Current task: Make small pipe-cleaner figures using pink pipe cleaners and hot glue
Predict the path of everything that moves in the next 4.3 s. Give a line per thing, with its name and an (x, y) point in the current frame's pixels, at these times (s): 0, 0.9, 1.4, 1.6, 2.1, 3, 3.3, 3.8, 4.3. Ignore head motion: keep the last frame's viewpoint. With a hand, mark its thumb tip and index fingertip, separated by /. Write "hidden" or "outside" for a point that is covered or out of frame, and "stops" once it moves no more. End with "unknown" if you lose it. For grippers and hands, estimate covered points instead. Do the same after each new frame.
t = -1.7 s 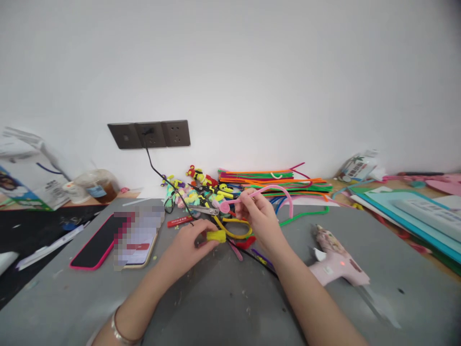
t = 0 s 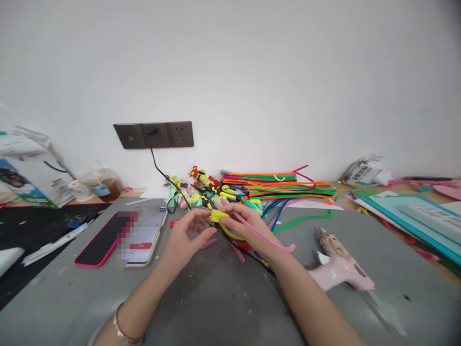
long pink pipe cleaner with coiled end: (259, 235) (273, 210) (264, 221) (265, 221) (268, 222) (288, 195) (280, 217) stops
small yellow pipe-cleaner roll: (218, 217) (209, 221) (205, 225) (205, 225) (207, 228) (208, 225) (206, 226) (220, 244) (221, 236)
pink hot glue gun: (341, 265) (341, 265) (341, 265) (341, 265) (341, 265) (341, 265) (341, 265) (345, 266) (370, 271)
left hand: (216, 229)/(211, 216) (206, 225)/(207, 220) (209, 227)/(205, 226) (208, 226)/(205, 221) (211, 230)/(216, 222) (214, 224)/(203, 215) (212, 222)/(206, 214) (227, 238)/(221, 226) (229, 246)/(223, 236)
right hand: (218, 219)/(217, 216) (238, 200)/(225, 214) (218, 215)/(220, 219) (217, 216)/(220, 221) (215, 217)/(219, 222) (244, 193)/(247, 202) (252, 222)/(249, 224) (318, 266)/(311, 266) (331, 283)/(318, 275)

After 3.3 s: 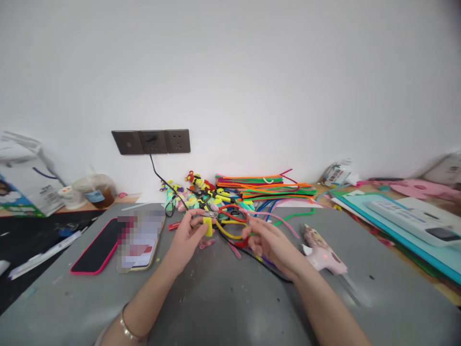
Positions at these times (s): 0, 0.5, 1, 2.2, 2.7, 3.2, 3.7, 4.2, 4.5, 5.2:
small yellow pipe-cleaner roll: (207, 226) (220, 241) (220, 234) (215, 231) (219, 234) (219, 229) (220, 231) (222, 238) stops
pink hot glue gun: (322, 255) (326, 255) (343, 256) (278, 245) (278, 246) (278, 249) (279, 257) (277, 265) (277, 265) (278, 261)
left hand: (213, 222)/(205, 216) (226, 236)/(220, 226) (228, 243)/(222, 235) (222, 236)/(223, 221) (225, 239)/(231, 234) (219, 230)/(223, 218) (224, 234)/(222, 231) (226, 241)/(225, 235) stops
right hand: (248, 221)/(245, 223) (303, 256)/(298, 258) (314, 268)/(304, 264) (273, 266)/(273, 286) (270, 269)/(260, 264) (274, 271)/(262, 266) (274, 277)/(263, 277) (272, 281)/(265, 294) (271, 280)/(263, 289) (272, 276)/(258, 281)

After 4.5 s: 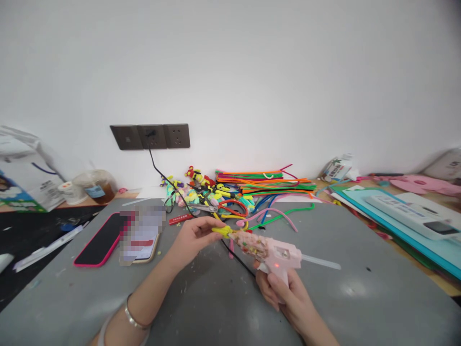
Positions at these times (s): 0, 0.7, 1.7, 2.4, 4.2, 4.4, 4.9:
small yellow pipe-cleaner roll: (222, 232) (222, 232) (221, 229) (221, 230) (212, 214) (209, 211) (216, 221)
pink hot glue gun: (276, 258) (276, 254) (275, 255) (276, 255) (313, 253) stops
left hand: (224, 235)/(224, 229) (224, 236)/(224, 229) (222, 233)/(222, 226) (222, 233)/(222, 227) (216, 219)/(204, 222) (212, 217)/(202, 216) (219, 227)/(212, 218)
right hand: (270, 272)/(262, 280) (270, 268)/(257, 272) (267, 270)/(259, 280) (266, 267)/(262, 282) (322, 296)/(313, 272) (322, 241)/(313, 234) (246, 211)/(248, 215)

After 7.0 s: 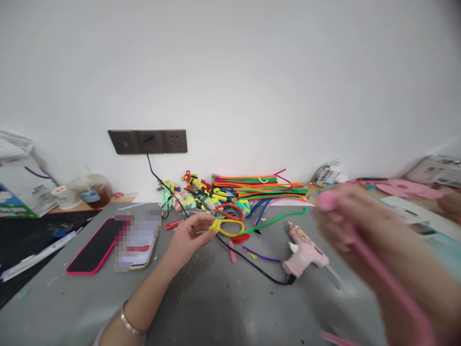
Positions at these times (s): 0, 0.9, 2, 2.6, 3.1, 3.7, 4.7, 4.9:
long pink pipe cleaner with coiled end: hidden (259, 288) (246, 291) (240, 318) (240, 317) (245, 309) (252, 294) (252, 290)
small yellow pipe-cleaner roll: (215, 226) (219, 235) (217, 231) (215, 246) (213, 248) (213, 251) (213, 258) (214, 257)
left hand: (218, 232)/(214, 222) (220, 239)/(220, 232) (216, 233)/(218, 227) (219, 243)/(215, 245) (220, 252)/(213, 254) (221, 254)/(213, 259) (220, 253)/(220, 256) (220, 252)/(219, 256)

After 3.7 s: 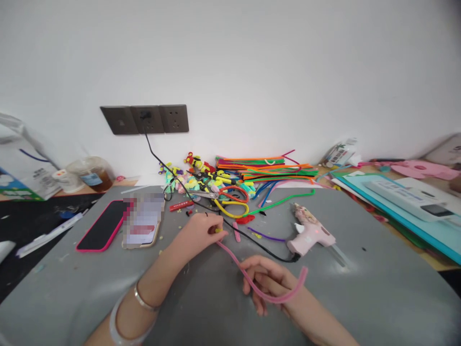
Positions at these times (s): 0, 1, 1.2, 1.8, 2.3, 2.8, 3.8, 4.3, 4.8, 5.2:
long pink pipe cleaner with coiled end: (252, 284) (258, 269) (258, 266) (256, 278) (232, 270) (242, 284) (261, 290) stops
small yellow pipe-cleaner roll: (217, 231) (218, 238) (219, 236) (221, 217) (219, 218) (232, 224) (231, 229) stops
left hand: (225, 234)/(218, 238) (224, 233)/(224, 235) (224, 232)/(223, 235) (217, 217)/(209, 215) (215, 219)/(203, 215) (229, 228)/(219, 223) (236, 234)/(234, 228) (236, 234)/(233, 232) (233, 232)/(234, 229) (233, 230)/(236, 231)
right hand: (254, 272)/(240, 270) (261, 270)/(250, 265) (263, 264)/(252, 260) (259, 310)/(249, 257) (261, 256)/(246, 246) (240, 232)/(235, 234) (244, 232)/(244, 233) (245, 233)/(244, 235) (244, 232)/(245, 234) (240, 231)/(242, 234)

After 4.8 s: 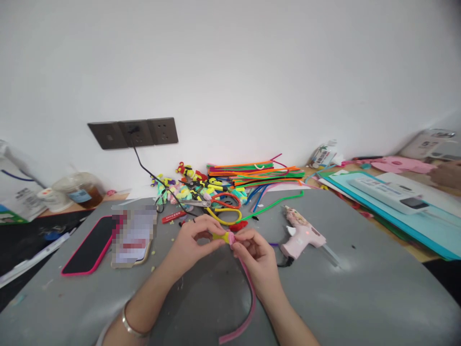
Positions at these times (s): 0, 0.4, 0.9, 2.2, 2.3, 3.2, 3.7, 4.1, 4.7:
long pink pipe cleaner with coiled end: (254, 301) (253, 301) (249, 294) (220, 311) (220, 310) (242, 288) (245, 287) (248, 286) (248, 284)
small yellow pipe-cleaner roll: (222, 237) (221, 238) (216, 229) (215, 236) (215, 236) (217, 238) (216, 238) stops
left hand: (225, 242)/(226, 238) (225, 240)/(228, 241) (219, 232)/(218, 229) (218, 240)/(224, 231) (218, 239)/(223, 227) (221, 243)/(223, 238) (221, 242)/(222, 239) (222, 241)/(222, 238) (212, 222)/(211, 231)
right hand: (235, 241)/(237, 242) (231, 240)/(234, 243) (232, 240)/(232, 233) (218, 312)/(214, 283) (220, 309)/(215, 284) (244, 292)/(234, 296) (253, 285)/(240, 293) (254, 283)/(243, 293) (257, 279)/(247, 290)

